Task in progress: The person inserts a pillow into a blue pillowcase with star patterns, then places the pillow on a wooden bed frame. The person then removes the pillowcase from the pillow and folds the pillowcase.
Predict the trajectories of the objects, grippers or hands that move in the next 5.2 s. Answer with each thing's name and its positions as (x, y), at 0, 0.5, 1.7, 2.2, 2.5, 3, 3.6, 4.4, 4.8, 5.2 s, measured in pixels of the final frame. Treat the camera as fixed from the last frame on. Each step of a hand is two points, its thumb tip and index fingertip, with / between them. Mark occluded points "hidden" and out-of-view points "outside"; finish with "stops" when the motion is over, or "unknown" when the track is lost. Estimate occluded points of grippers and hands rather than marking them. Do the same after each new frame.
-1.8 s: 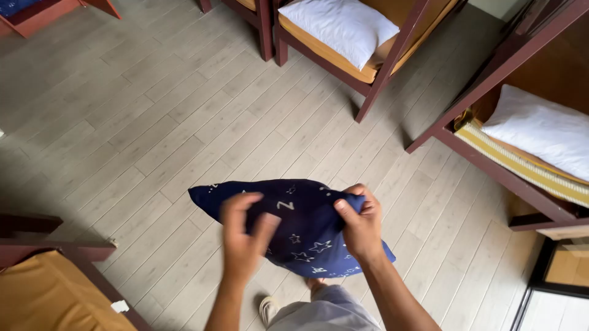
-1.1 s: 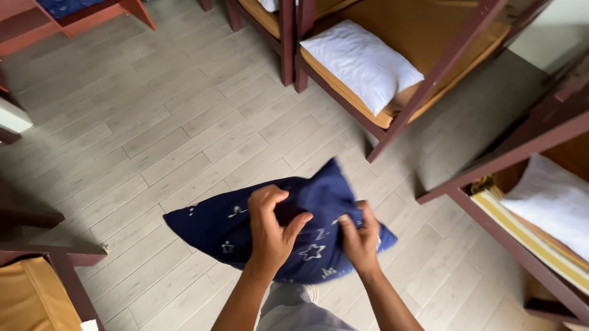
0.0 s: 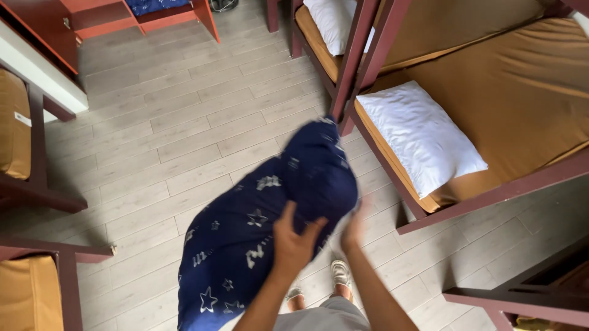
navy star-patterned pillow: (267, 225) (325, 220) (272, 204) (277, 228) (338, 175) (318, 250) (314, 233) (351, 258) (342, 265) (339, 247)
left hand: (311, 215)/(290, 201) (311, 252)/(303, 243) (234, 251)/(231, 234) (119, 317)/(139, 279) (176, 309)/(165, 287) (251, 238)/(245, 226) (263, 264)/(259, 250) (337, 275)/(324, 267) (348, 283)/(331, 288) (337, 275)/(321, 277)
right hand: (394, 219)/(386, 217) (377, 173)/(352, 169) (346, 183)/(325, 192) (362, 152)/(360, 138) (345, 180)/(356, 156) (347, 254)/(337, 219) (320, 242)/(322, 230) (329, 267)/(332, 263) (339, 268)/(339, 260) (345, 263)/(345, 253)

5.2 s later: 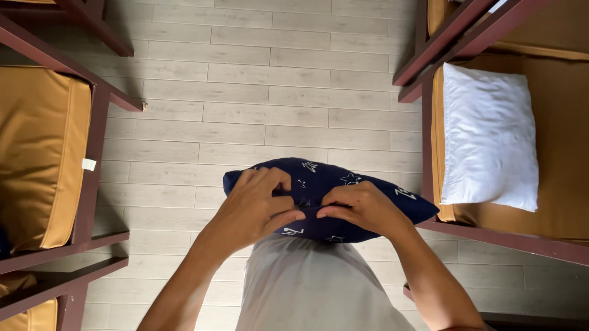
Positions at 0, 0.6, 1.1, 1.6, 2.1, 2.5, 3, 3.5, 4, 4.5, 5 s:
navy star-patterned pillow: (322, 198) (328, 195) (330, 196) (330, 187) (331, 188) (328, 191) (305, 198) (281, 212) (309, 193) (254, 91) (260, 18)
left hand: (302, 220)/(287, 215) (307, 217)/(305, 196) (306, 219)/(295, 217) (299, 201)/(295, 197) (302, 201)/(291, 194) (298, 201)/(297, 193) (281, 204)/(282, 196) (205, 202)/(197, 197) (310, 191)/(298, 167) (211, 99)/(197, 90) outside
right hand: (321, 216)/(327, 207) (325, 218)/(330, 208) (324, 218)/(333, 210) (325, 208)/(334, 198) (327, 211)/(334, 200) (324, 213)/(331, 201) (378, 191)/(384, 169) (351, 185)/(352, 183) (331, 195)/(337, 153) (357, 147)/(350, 148) (384, 1)/(377, 7)

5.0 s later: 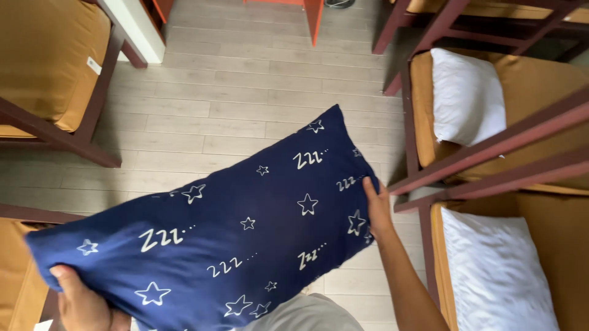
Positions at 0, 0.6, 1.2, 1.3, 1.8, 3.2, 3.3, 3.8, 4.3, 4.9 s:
navy star-patterned pillow: (230, 234) (275, 142) (282, 99) (279, 90) (272, 60) outside outside outside outside outside
left hand: outside/(37, 249) (189, 163)/(197, 166) (222, 126)/(217, 130) (221, 120)/(213, 123) (222, 98)/(206, 97) outside outside outside (260, 33)/(261, 27) (259, 46)/(277, 45)
right hand: (365, 180)/(358, 177) (368, 112)/(359, 118) (350, 71)/(344, 77) (349, 59)/(343, 66) (343, 30)/(338, 39) outside outside outside (288, 51)/(297, 56) (257, 73)/(268, 82)

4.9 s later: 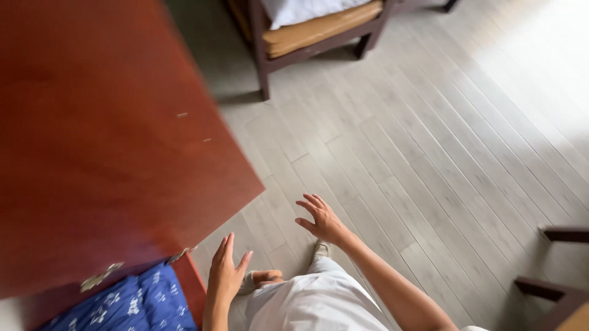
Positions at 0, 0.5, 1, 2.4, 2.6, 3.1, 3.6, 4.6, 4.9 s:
white zippered pillowcase: (308, 9) (308, 9) (308, 9) (308, 9) (308, 9) (308, 9) (308, 9) outside outside
left hand: (250, 252)/(230, 233) (294, 247)/(288, 221) (323, 225)/(324, 201) (378, 97)/(372, 85) (369, 86)/(364, 74) (332, 67)/(329, 59) (324, 59)/(327, 57) (379, 9)/(373, 6) (417, 9)/outside
right hand: (298, 222)/(298, 204) (342, 242)/(353, 224) (365, 236)/(379, 222) (403, 104)/(410, 91) (398, 97)/(404, 85) (380, 72)/(387, 66) (377, 42)/(385, 41) (375, 35)/(383, 14) (404, 38)/(413, 19)

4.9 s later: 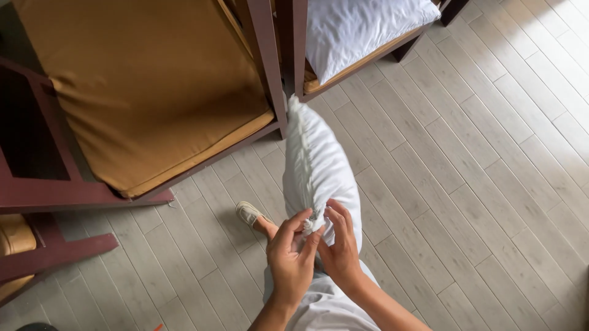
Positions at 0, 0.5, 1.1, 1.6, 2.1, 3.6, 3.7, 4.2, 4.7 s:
white zippered pillowcase: (320, 175) (288, 223) (296, 257) (303, 245) (315, 241) (304, 241) (306, 242) (309, 246) (276, 253)
navy star-patterned pillow: hidden hidden hidden hidden hidden (355, 251) (347, 253) (325, 251) (256, 221)
left hand: (319, 231)/(309, 213) (346, 251)/(341, 230) (346, 251)/(344, 240) (355, 251)/(351, 241) (359, 252)/(356, 241) (335, 248)/(333, 251) (338, 251)/(336, 249) (311, 249)/(308, 253) (292, 258)/(288, 260)
right hand: (315, 234)/(326, 210) (362, 224)/(355, 216) (354, 254)/(349, 234) (374, 228)/(375, 220) (366, 254)/(364, 241) (346, 276)/(345, 234) (336, 269)/(340, 237) (342, 264)/(353, 256) (297, 259)/(301, 243)

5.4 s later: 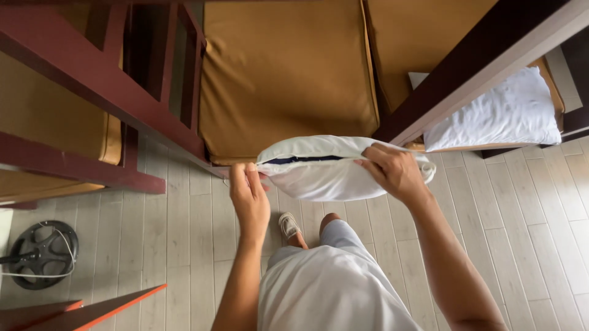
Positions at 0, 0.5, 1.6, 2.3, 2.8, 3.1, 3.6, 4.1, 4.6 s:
white zippered pillowcase: (331, 167) (312, 158) (325, 161) (327, 162) (326, 169) (328, 165) (316, 169) stops
navy star-patterned pillow: (308, 160) (313, 192) (325, 202) (314, 200) (312, 214) (305, 205) (309, 215) (312, 217) (336, 216)
left hand: (254, 166)/(255, 171) (263, 168)/(261, 161) (292, 171)/(304, 173) (296, 171)/(296, 163) (333, 231)/(336, 218) (349, 224)/(356, 202) (349, 218)/(340, 214) (273, 196)/(271, 190) (288, 206)/(291, 211)
right hand: (357, 161)/(367, 160) (333, 193)/(340, 193) (306, 192)/(316, 181) (323, 204)/(329, 204) (368, 232)/(368, 229) (380, 211)/(373, 211) (360, 180)/(356, 187) (356, 190)/(362, 186) (297, 234)/(291, 222)

